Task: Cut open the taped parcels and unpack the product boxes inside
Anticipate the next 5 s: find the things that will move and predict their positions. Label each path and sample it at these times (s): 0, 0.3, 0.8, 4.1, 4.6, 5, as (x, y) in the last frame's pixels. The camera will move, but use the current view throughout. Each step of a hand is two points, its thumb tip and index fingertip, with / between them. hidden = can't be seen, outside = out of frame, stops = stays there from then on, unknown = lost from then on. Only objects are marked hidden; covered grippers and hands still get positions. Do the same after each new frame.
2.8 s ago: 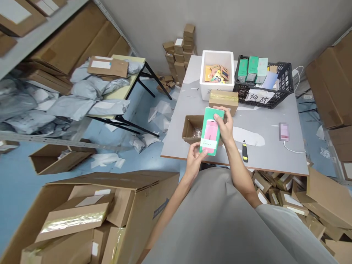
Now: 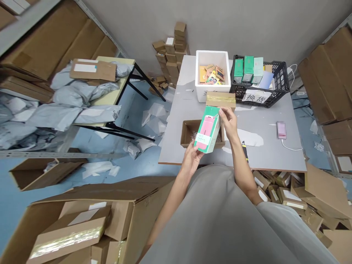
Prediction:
green and pink product box: (208, 130) (205, 129) (203, 129) (206, 72) stops
open cardboard box with plastic wrap: (195, 133) (195, 133) (195, 133) (221, 180) (247, 199) (320, 212)
left hand: (198, 145)/(197, 141) (195, 142)/(207, 144) (193, 142)/(202, 139) unknown
right hand: (219, 110)/(217, 110) (216, 112)/(214, 108) (215, 111)/(212, 103) (251, 187)/(247, 184) (283, 218)/(276, 211) unknown

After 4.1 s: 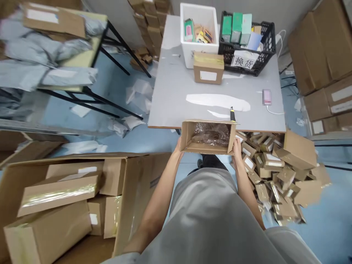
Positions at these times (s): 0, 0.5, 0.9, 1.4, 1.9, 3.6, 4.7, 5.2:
open cardboard box with plastic wrap: (208, 137) (233, 155) (291, 158) (321, 134) hidden hidden hidden hidden
taped cardboard parcel: (61, 191) (61, 191) (61, 191) (61, 191) (61, 191) (39, 199) (146, 118) (146, 116)
right hand: (234, 138)/(232, 139) (260, 162)/(256, 160) unknown

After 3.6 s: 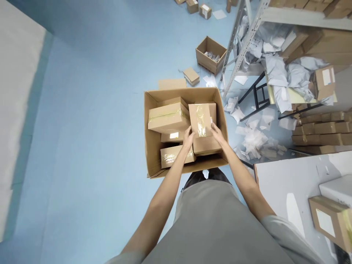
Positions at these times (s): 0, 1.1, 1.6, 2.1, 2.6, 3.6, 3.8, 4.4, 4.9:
taped cardboard parcel: (202, 120) (273, 182) stops
taped cardboard parcel: (168, 117) (168, 117) (168, 117) (171, 122) (191, 116) (289, 213) stops
right hand: (207, 127)/(210, 122) (273, 190)/(276, 191) (198, 129)/(204, 123) (179, 116)/(181, 112) (202, 126)/(202, 118) (290, 237)/(283, 230) (288, 219)/(291, 222) (189, 157)/(193, 160) (189, 150)/(194, 149)

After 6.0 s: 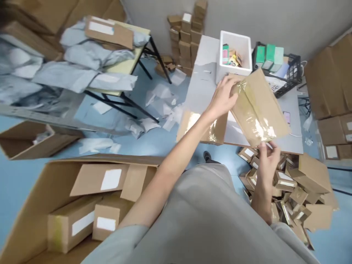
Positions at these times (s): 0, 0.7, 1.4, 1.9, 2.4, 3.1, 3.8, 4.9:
taped cardboard parcel: (188, 125) (188, 125) (188, 125) (188, 125) (188, 125) (188, 125) (194, 128) (193, 104)
taped cardboard parcel: (216, 129) (216, 129) (216, 129) (216, 129) (216, 129) (216, 129) (216, 129) (216, 102)
taped cardboard parcel: (257, 109) (236, 127) (236, 127) (236, 127) (236, 127) (236, 127) (236, 127) (241, 105)
taped cardboard parcel: (136, 182) (136, 182) (130, 182) (138, 186) (16, 242) (281, 129) (255, 130) (263, 108)
left hand: (230, 94)/(240, 82) (212, 131)/(218, 125) (143, 193)/(139, 194) (146, 200)/(145, 198) unknown
right hand: (261, 143)/(266, 141) (215, 144)/(215, 149) (142, 173)/(144, 166) (151, 176)/(153, 176) (100, 198)/(114, 192) (276, 157)/(281, 155) (263, 143)/(260, 143) (262, 115)/(260, 118)

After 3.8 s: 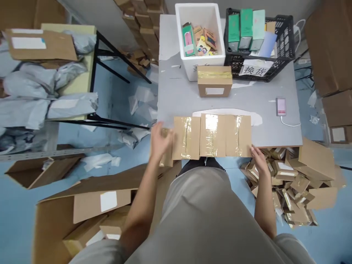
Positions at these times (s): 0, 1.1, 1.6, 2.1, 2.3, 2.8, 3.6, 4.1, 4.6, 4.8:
taped cardboard parcel with white label: (215, 81) (215, 81) (215, 81) (211, 71) (209, 52) (208, 96) (214, 110) (214, 110) (216, 83) (219, 89)
taped cardboard parcel: (166, 147) (161, 116) (168, 107) (161, 106) (161, 106) (161, 106) (168, 108) (172, 91) (173, 88) (173, 88)
taped cardboard parcel: (186, 137) (185, 111) (187, 103) (189, 103) (189, 103) (186, 103) (182, 102) (187, 87) (194, 83) (194, 83)
taped cardboard parcel: (213, 135) (216, 109) (213, 102) (212, 102) (212, 102) (214, 96) (215, 87) (217, 68) (219, 78) (220, 83)
taped cardboard parcel: (238, 136) (242, 109) (237, 96) (237, 77) (237, 77) (237, 77) (246, 96) (247, 81) stops
left hand: (174, 130)/(167, 123) (158, 119)/(158, 116) (172, 93)/(165, 85) (195, 66)/(189, 64) (183, 47)/(177, 40) (183, 91)/(180, 84) (165, 108)/(163, 109) (167, 90)/(166, 93) (199, 98)/(194, 82) (201, 107)/(197, 91)
right hand: (250, 148)/(248, 146) (246, 114)/(245, 117) (238, 89)/(244, 87) (223, 58)/(227, 63) (229, 47)/(236, 46) (227, 94)/(233, 86) (246, 104)/(244, 107) (244, 90)/(244, 94) (238, 84)/(232, 87) (241, 94)/(234, 94)

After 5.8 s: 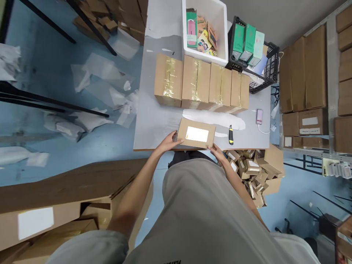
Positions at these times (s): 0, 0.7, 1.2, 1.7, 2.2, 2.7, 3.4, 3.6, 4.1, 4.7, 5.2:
left hand: (185, 141)/(181, 132) (183, 133)/(180, 133) (174, 135)/(174, 135) (188, 144)/(184, 138) (181, 135)/(181, 138) (183, 148)/(179, 141) (180, 135)/(178, 136) (175, 138)/(174, 135) (185, 148)/(181, 140) (175, 142)/(177, 143) (179, 145)/(174, 139)
right hand: (207, 147)/(207, 141) (218, 132)/(214, 136) (219, 134)/(215, 135) (211, 144)/(210, 135) (214, 136)/(211, 142) (212, 147)/(210, 142) (215, 133)/(211, 134) (215, 136)/(212, 135) (211, 144)/(210, 141) (214, 140)/(211, 140) (212, 142)/(211, 137)

